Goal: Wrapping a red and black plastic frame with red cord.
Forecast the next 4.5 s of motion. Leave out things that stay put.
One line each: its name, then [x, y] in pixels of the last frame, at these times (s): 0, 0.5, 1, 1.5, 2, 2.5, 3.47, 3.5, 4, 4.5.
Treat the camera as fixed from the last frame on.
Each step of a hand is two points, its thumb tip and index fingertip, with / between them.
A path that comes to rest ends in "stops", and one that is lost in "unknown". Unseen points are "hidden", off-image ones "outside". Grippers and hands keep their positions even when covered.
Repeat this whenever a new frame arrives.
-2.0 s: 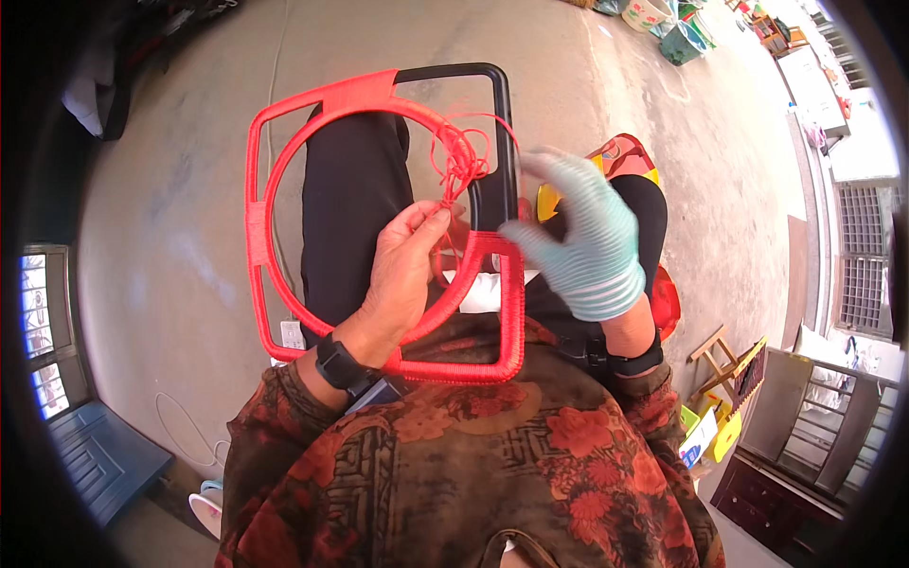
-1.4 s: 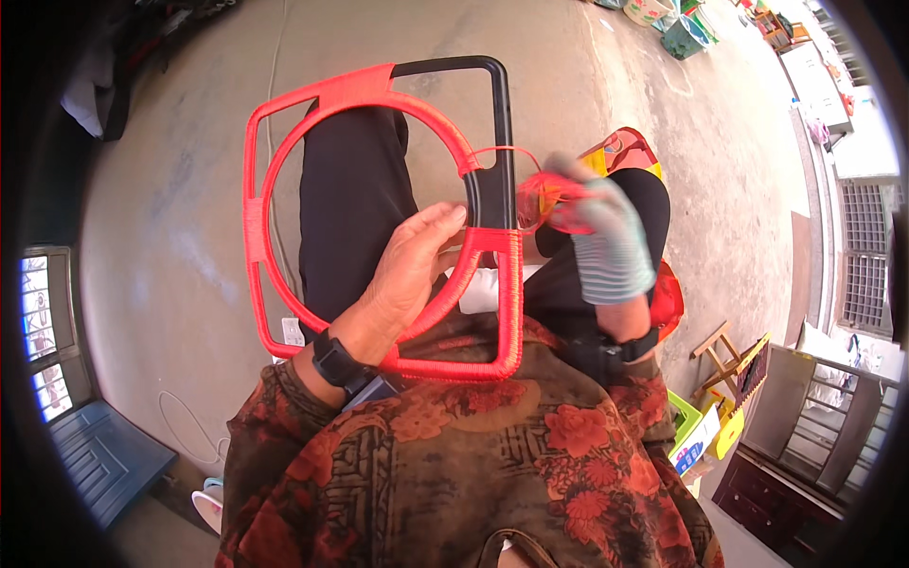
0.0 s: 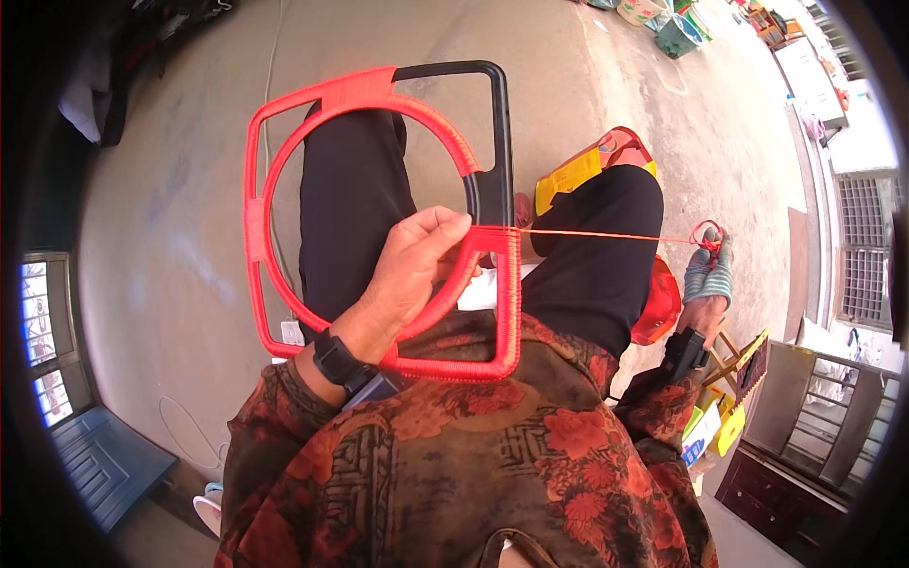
red cord: [689, 239] [532, 222] [467, 195] [647, 236] [653, 217] [449, 174] [571, 194] [577, 208] [587, 213] [609, 223]
left hand: [461, 219]/[467, 228] [467, 233]/[473, 235] [452, 217]/[453, 217] [465, 219]/[466, 228] [458, 216]/[465, 226] [419, 187]/[454, 192] [467, 218]/[476, 200] [467, 217]/[475, 198] [473, 226]/[473, 220] [465, 212]/[468, 225]
right hand: [728, 233]/[719, 226] [481, 238]/[488, 212] [470, 227]/[484, 191] [677, 211]/[663, 210] [666, 215]/[654, 209] [507, 197]/[488, 168] [648, 183]/[630, 183] [667, 179]/[648, 184] [567, 208]/[566, 180] [642, 203]/[641, 183]

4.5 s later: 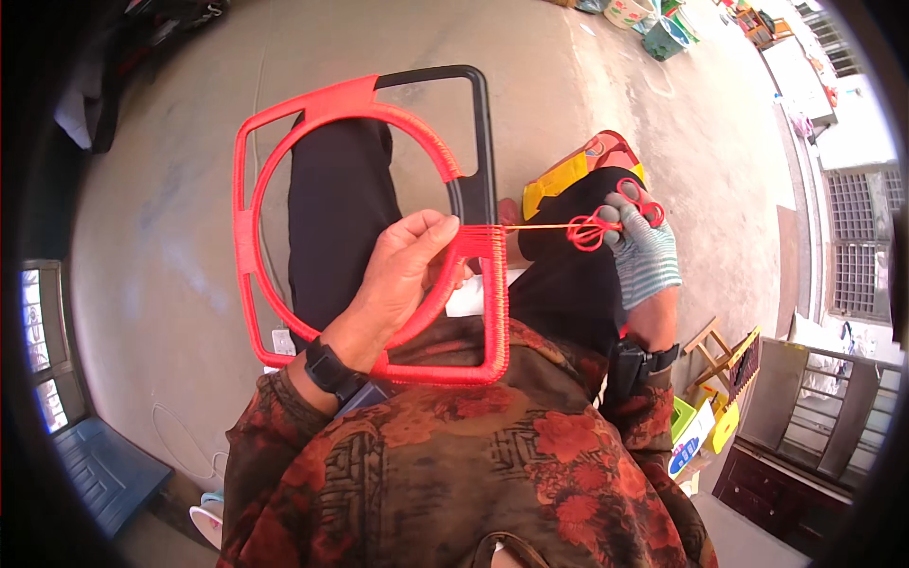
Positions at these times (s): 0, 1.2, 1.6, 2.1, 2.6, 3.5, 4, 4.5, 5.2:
red cord: [594, 227] [474, 209] [493, 226] [633, 243] [635, 269] [460, 185] [675, 259] [566, 225] [517, 202]
left hand: [449, 221]/[452, 233] [437, 215]/[448, 213] [453, 240]/[455, 217] [449, 226]/[449, 218] [454, 218]/[462, 220] [452, 218]/[476, 213] [448, 215]/[459, 209] [460, 225]/[458, 221] [463, 232]/[456, 226]
right hand: [626, 206]/[624, 186] [471, 207]/[476, 179] [459, 227]/[470, 194] [698, 205]/[688, 207] [656, 235]/[652, 237] [468, 233]/[459, 234] [749, 256]/[729, 212] [577, 235]/[586, 240] [510, 203]/[507, 209]

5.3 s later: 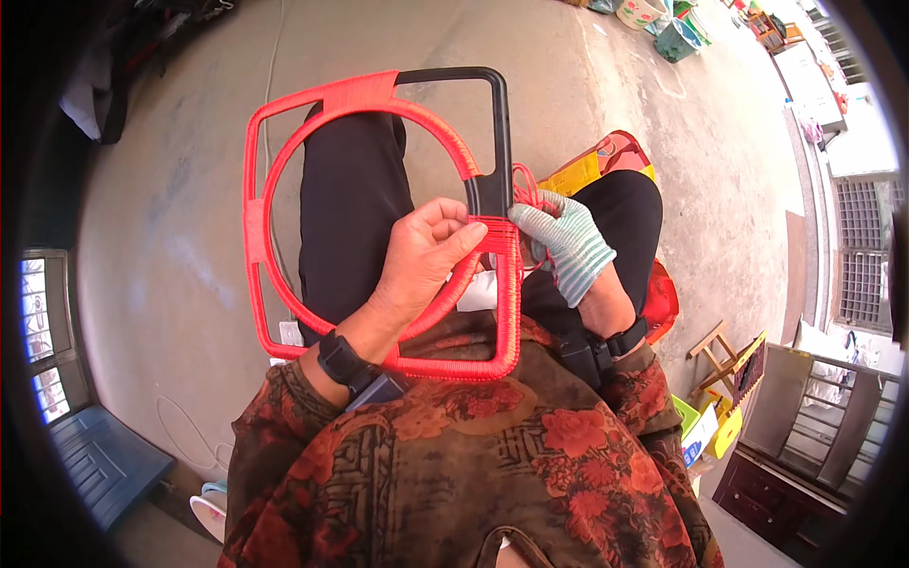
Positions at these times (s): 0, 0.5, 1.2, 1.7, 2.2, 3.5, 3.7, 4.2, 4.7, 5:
red cord: [527, 196] [549, 222] [555, 267] [470, 209] [503, 232] [458, 165] [458, 166] [532, 199] [619, 257] [627, 207]
left hand: [478, 226]/[473, 221] [476, 228]/[480, 244] [464, 221]/[470, 225] [458, 218]/[461, 218] [454, 216]/[449, 217] [434, 192]/[462, 195] [454, 212]/[472, 216] [446, 203]/[463, 201] [470, 215]/[473, 219] [462, 209]/[467, 220]
right hand: [511, 208]/[511, 213] [538, 223]/[534, 236] [577, 285]/[573, 256] [541, 193]/[534, 179] [516, 231]/[510, 212] [533, 197]/[519, 164] [526, 204]/[518, 198] [555, 206]/[541, 196] [661, 231]/[624, 222] [686, 209]/[681, 207]

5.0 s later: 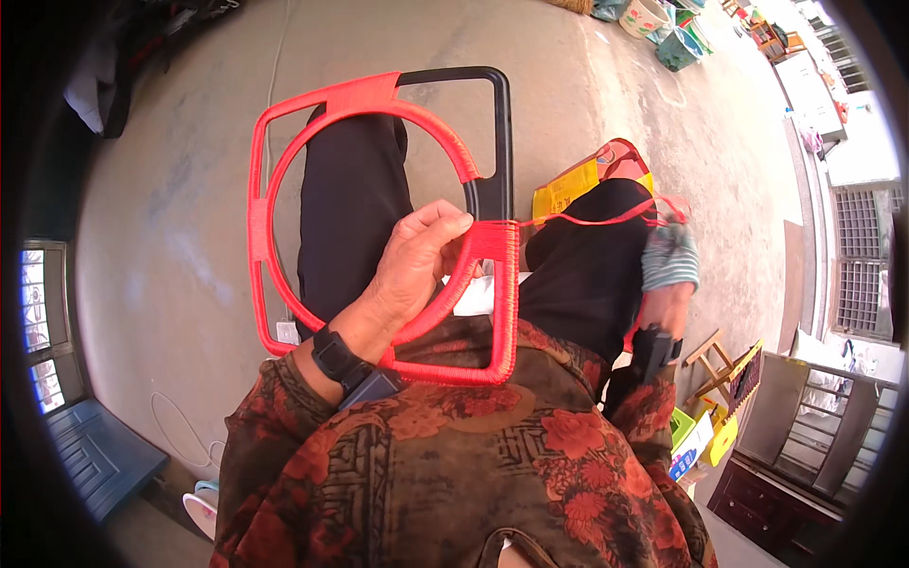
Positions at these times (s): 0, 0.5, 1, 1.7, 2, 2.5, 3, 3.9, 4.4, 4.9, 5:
red cord: [625, 216] [524, 232] [486, 205] [604, 205] [659, 216] [649, 215] [549, 230] [471, 158] [462, 204] [517, 203] [534, 198]
left hand: [461, 215]/[465, 225] [454, 222]/[462, 221] [447, 208]/[447, 201] [457, 209]/[456, 203] [463, 215]/[469, 215] [460, 220]/[462, 221] [465, 217]/[467, 227] [448, 204]/[476, 213] [457, 220]/[465, 220] [447, 211]/[464, 203] [449, 209]/[465, 204]
right hand: [683, 219]/[678, 216] [514, 279]/[516, 271] [501, 195]/[500, 179] [636, 201]/[632, 195] [683, 222]/[676, 207] [694, 203]/[686, 196] [570, 199]/[561, 202] [504, 217]/[488, 170] [496, 224]/[487, 218] [563, 212]/[556, 204] [594, 207]/[584, 205]

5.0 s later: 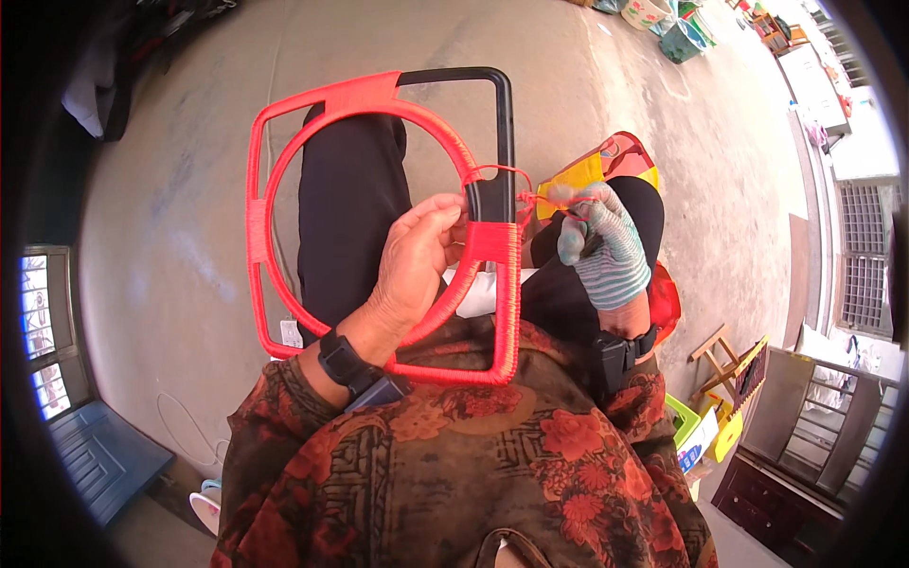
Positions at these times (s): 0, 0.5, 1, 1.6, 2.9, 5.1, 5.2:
red cord: [537, 196] [543, 236] [539, 272] [554, 240] [529, 210] [639, 221] [640, 222]
left hand: [449, 208]/[467, 202] [475, 219]/[484, 212] [482, 227]/[478, 227] [455, 220]/[466, 219] [458, 223]/[467, 226] [471, 222]/[476, 233] [475, 221]/[479, 232]
right hand: [599, 205]/[588, 203] [566, 225]/[558, 193] [531, 271]/[535, 288] [553, 252]/[564, 229] [477, 224]/[477, 200] [685, 220]/[677, 210] [684, 221]/[677, 210]

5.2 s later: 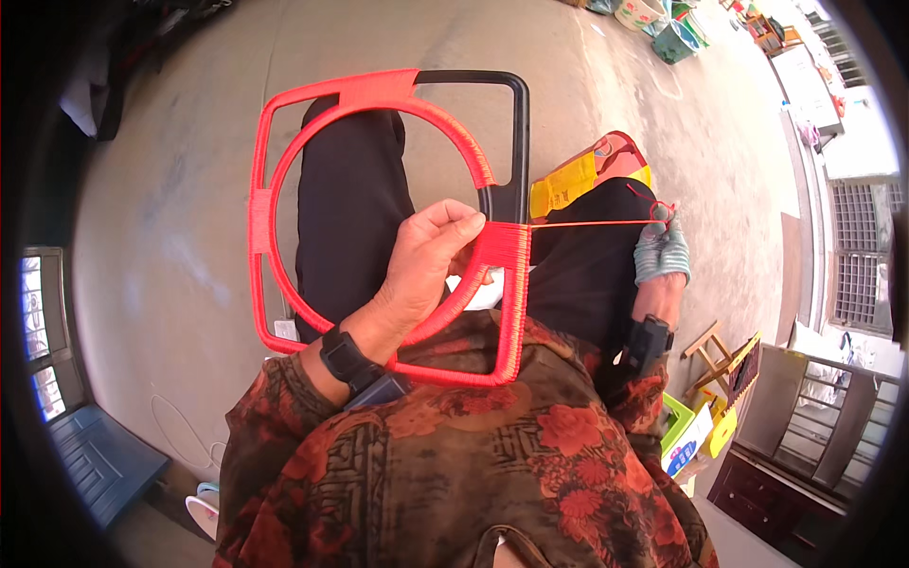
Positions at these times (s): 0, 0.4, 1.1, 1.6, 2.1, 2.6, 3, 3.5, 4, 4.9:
red cord: [632, 217] [626, 216] [467, 172] [481, 182] [478, 188] [589, 242] [611, 199] [626, 215] [521, 219] [496, 200]
left hand: [471, 216]/[476, 227] [468, 211]/[476, 223] [440, 199]/[453, 206] [469, 219]/[471, 214] [458, 205]/[467, 204] [476, 219]/[474, 216] [466, 202]/[472, 218] [463, 206]/[471, 218] [452, 208]/[457, 206] [456, 198]/[460, 200]
right hand: [676, 216]/[669, 205] [674, 204]/[665, 195] [505, 411]/[451, 352] [555, 212]/[543, 205] [510, 206]/[507, 201] [601, 196]/[581, 206] [650, 190]/[641, 187] [699, 213]/[693, 210] [487, 259]/[487, 238] [489, 208]/[483, 190]

